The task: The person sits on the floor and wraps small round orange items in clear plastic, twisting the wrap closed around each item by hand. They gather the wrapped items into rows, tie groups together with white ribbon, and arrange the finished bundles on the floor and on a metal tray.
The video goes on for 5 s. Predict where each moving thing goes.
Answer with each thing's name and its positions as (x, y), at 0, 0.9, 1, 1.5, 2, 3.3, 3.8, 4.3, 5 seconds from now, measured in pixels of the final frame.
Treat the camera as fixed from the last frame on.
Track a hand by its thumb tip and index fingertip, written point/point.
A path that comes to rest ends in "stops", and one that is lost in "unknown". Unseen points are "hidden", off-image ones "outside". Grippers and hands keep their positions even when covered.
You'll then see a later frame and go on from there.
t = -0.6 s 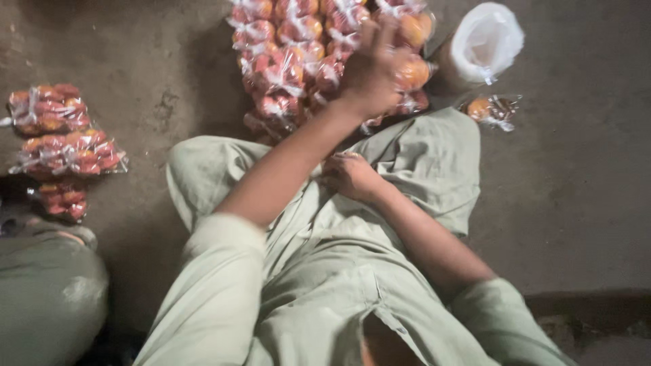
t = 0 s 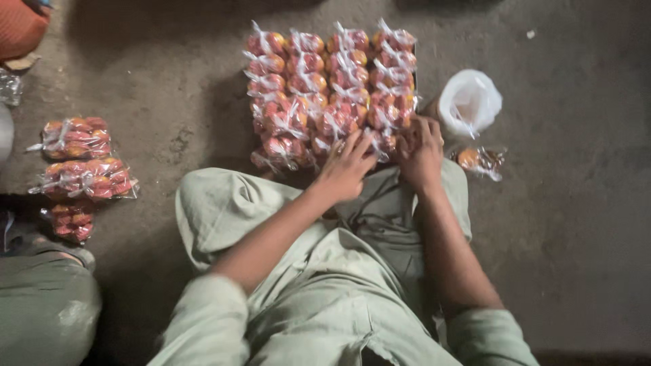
long plastic-wrapped bundle of orange items: (88, 179) (88, 179) (88, 179) (96, 184) (88, 185) hidden hidden hidden (285, 88)
plastic-wrapped bundle of orange items: (71, 221) (71, 221) (71, 221) (71, 221) (71, 221) (71, 221) (93, 208) (111, 198) (147, 159)
left hand: (360, 178)/(373, 157) (223, 177)/(214, 171) (223, 181)/(216, 173) (119, 168)/(86, 164) (127, 176)/(103, 161) unknown
right hand: (400, 141)/(406, 126) (403, 126)/(406, 108) (401, 126)/(406, 107) (383, 182)/(383, 185) (392, 176)/(394, 177) (405, 179)/(404, 183) (412, 169)/(406, 171) (420, 175)/(414, 178) (385, 168)/(388, 168)

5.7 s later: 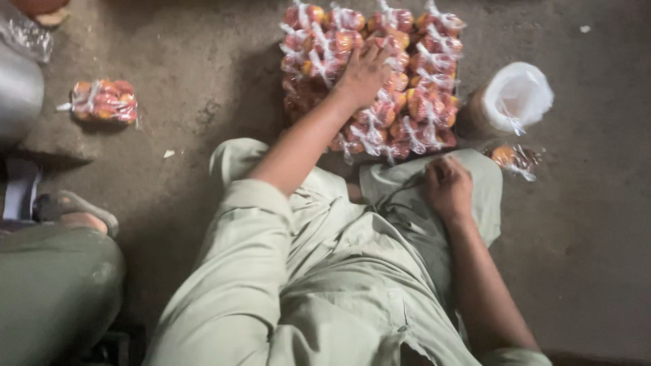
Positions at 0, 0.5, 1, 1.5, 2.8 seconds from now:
plastic-wrapped bundle of orange items: (378, 59) (381, 60) (381, 60) (392, 71) (378, 82)
plastic-wrapped bundle of orange items: (104, 102) (104, 102) (103, 103) (144, 105) (337, 44)
left hand: (373, 81)/(382, 69) (201, 86)/(192, 73) (121, 103)/(81, 89) (157, 107)/(150, 94) (348, 176)/(351, 168)

